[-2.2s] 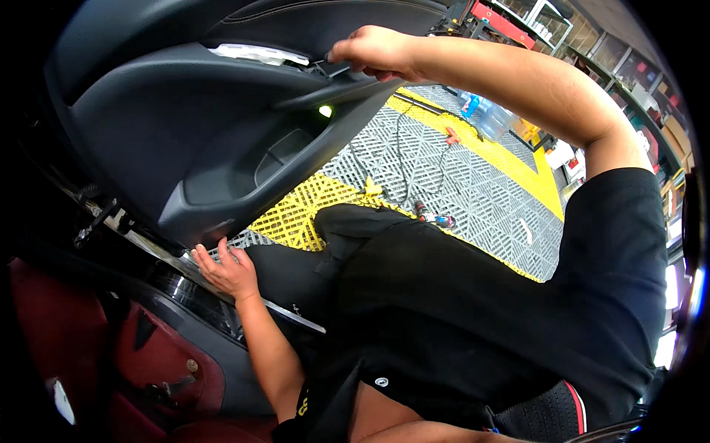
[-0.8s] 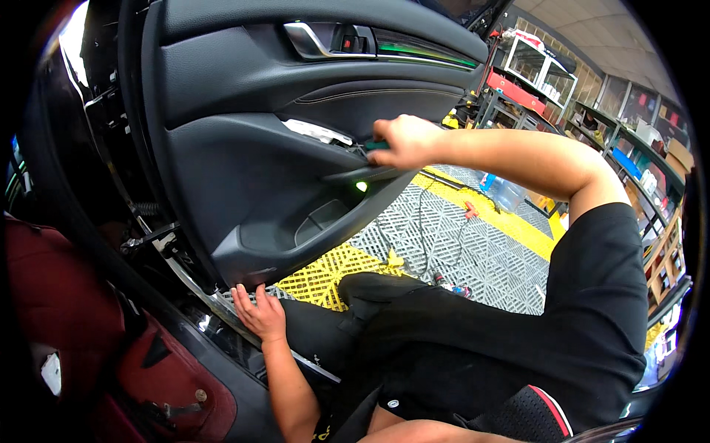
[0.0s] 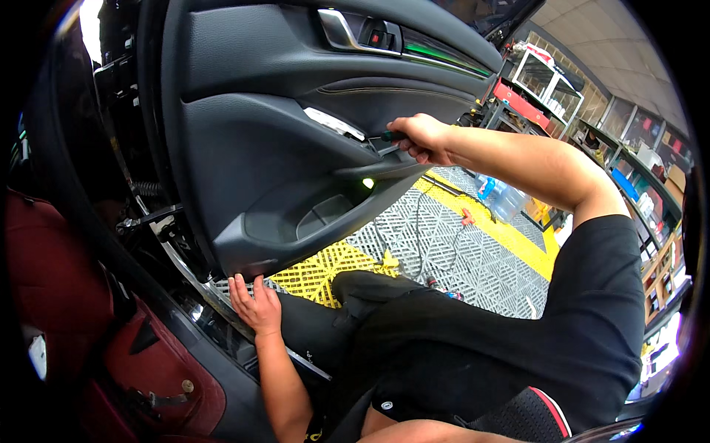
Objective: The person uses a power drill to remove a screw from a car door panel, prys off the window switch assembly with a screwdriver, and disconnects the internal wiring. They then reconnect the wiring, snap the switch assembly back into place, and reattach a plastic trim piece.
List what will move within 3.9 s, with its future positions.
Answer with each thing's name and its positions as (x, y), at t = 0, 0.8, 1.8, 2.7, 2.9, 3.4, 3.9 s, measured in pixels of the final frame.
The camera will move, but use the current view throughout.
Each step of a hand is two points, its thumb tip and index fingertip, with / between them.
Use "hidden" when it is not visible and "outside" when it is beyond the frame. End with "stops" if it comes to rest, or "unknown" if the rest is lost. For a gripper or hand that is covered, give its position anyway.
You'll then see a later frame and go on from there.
green-handled screwdriver: (390, 136) (376, 142) (387, 135) (388, 136) (377, 138) stops
right hand: (384, 133)/(397, 147) (388, 147)/(392, 140) (383, 128)/(393, 137) (385, 128)/(392, 143) (387, 147)/(392, 135) (390, 154)/(397, 138) (390, 143)/(386, 126)

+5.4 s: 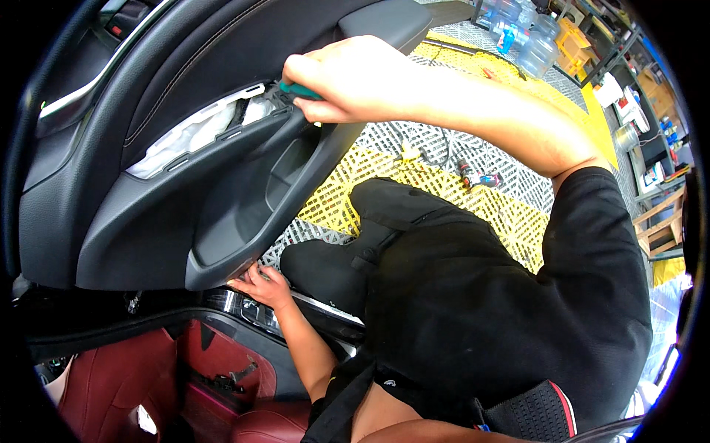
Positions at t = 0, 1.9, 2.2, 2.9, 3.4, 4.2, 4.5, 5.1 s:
green-handled screwdriver: (295, 90) (341, 34) (340, 39) (319, 41) (335, 34) (450, 140) (443, 158) (436, 178)
left hand: (257, 266)/(252, 262) (271, 242)/(266, 242) (273, 241)/(267, 240) (271, 241)/(265, 243) (272, 240)/(267, 241) (261, 254)/(257, 256) (217, 304)/(212, 305) (231, 368)/(231, 371)
right hand: (304, 103)/(301, 78) (338, 16)/(347, 9) (337, 15)/(360, 24) (318, 25)/(330, 18) (337, 22)/(350, 7) (461, 139)/(458, 126) (455, 172)/(464, 169) (460, 202)/(463, 212)

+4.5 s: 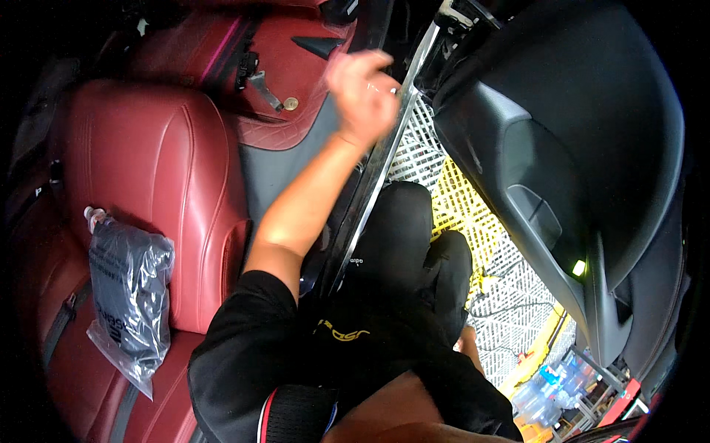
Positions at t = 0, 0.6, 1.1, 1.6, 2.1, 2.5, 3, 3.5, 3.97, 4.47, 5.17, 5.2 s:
green-handled screwdriver: (493, 330) (463, 303) stops
black window switch assembly: (246, 70) (246, 70) (238, 61) (488, 386) hidden hidden hidden hidden hidden hidden (641, 391) (640, 391)
wiring harness with white connector: hidden hidden (546, 116) (517, 94) (494, 65) (513, 69) (532, 80) (539, 68) (558, 64) (621, 164) hidden hidden
left hand: (381, 83)/(384, 78) (252, 72)/(247, 71) (247, 64)/(250, 55) (319, 275)/(308, 150) outside/(584, 348) (572, 415)/(657, 249) (618, 388)/(673, 256) (616, 398)/(669, 285) (605, 397)/(661, 289) (622, 302)/(660, 249) (613, 298)/(649, 270) (613, 298)/(648, 268)
right hand: (462, 318)/(463, 325) (439, 326)/(428, 326) (492, 314)/(487, 311) (624, 280)/(625, 256) (626, 233)/(615, 194) (631, 215)/(626, 187) (627, 214)/(631, 181) (620, 198)/(624, 158) (618, 203)/(626, 148) (659, 273)/(657, 243) (625, 294)/(626, 273) (627, 294)/(628, 274)

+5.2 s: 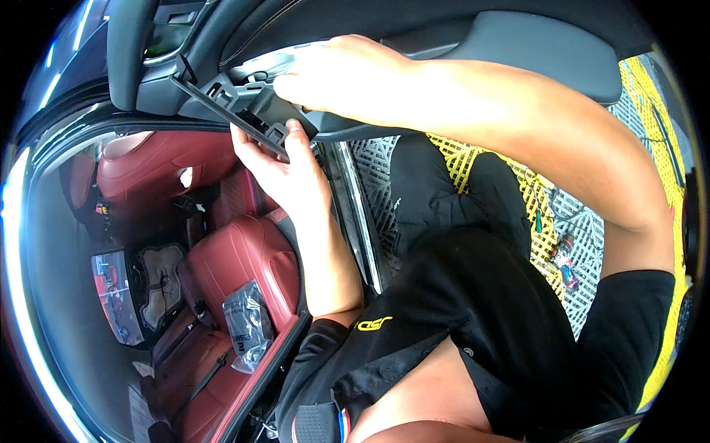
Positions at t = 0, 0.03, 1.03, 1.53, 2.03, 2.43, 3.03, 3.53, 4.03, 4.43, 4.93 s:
black window switch assembly: (246, 113) (248, 112) (310, 120) (280, 73) (288, 71) (294, 68) (296, 67) (304, 69) (308, 66) (315, 63) (286, 58)
left hand: (289, 123)/(243, 116) (291, 122)/(245, 115) (377, 166)/(289, 136) (316, 116)/(267, 94) (304, 101)/(273, 78) (299, 100)/(274, 77) (324, 97)/(309, 66) (334, 92)/(342, 65) (321, 93)/(306, 53) (321, 90)/(305, 50) (289, 95)/(265, 60)
right hand: (301, 101)/(303, 91) (300, 99)/(301, 91) (383, 158)/(361, 86) (376, 77)/(307, 37) (373, 80)/(319, 42) (398, 79)/(382, 37) (401, 73)/(377, 47) (408, 73)/(383, 51) (378, 98)/(378, 52) (393, 105)/(381, 58) (450, 85)/(436, 53)

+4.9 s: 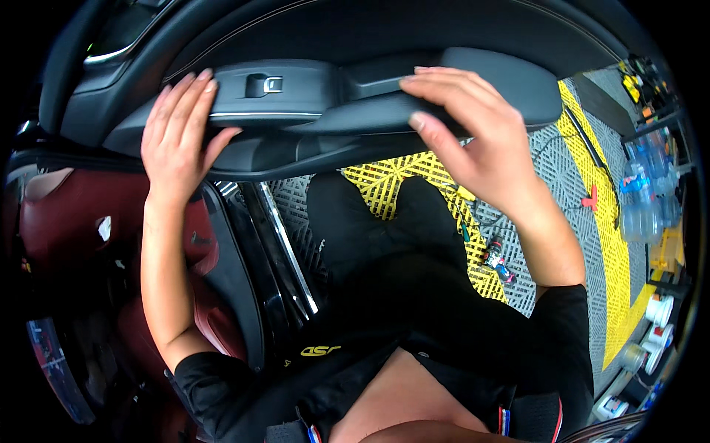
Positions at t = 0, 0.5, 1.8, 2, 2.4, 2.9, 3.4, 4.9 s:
black triangular plastic trim piece: hidden hidden (192, 190) (192, 190) (176, 201) (117, 252) (73, 287) hidden
left hand: (230, 123)/(214, 77) (242, 117)/(235, 66) (213, 176)/(198, 192) (215, 185)/(198, 184) (191, 200)/(190, 198) (153, 223)/(154, 216) (118, 257)/(85, 212) unknown
right hand: (423, 111)/(413, 80) (322, 119)/(282, 66) (349, 122)/(332, 77) (345, 118)/(327, 72) (334, 116)/(317, 72) (329, 126)/(305, 80) outside unknown

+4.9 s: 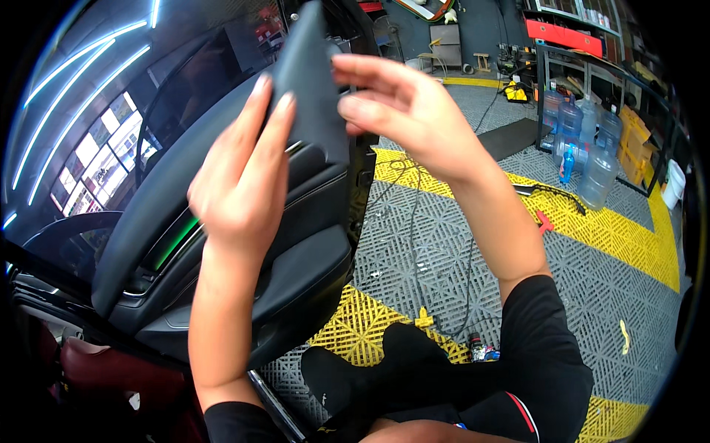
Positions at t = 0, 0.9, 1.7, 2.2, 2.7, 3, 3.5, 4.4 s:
black triangular plastic trim piece: (308, 89) (309, 25) stops
left hand: (265, 129)/(285, 90) (303, 29)/(280, 25) (304, 28)/(279, 43) (304, 28)/(279, 45) (309, 29)/(276, 19) (314, 36)/(276, 13) (305, 37)/(274, 16) (276, 25)/(281, 4)
right hand: (352, 101)/(340, 58) (327, 21)/(321, 2) (326, 26)/(341, 3) (291, 3)/outside (314, 15)/outside (337, 35)/outside (334, 34)/outside (313, 39)/outside

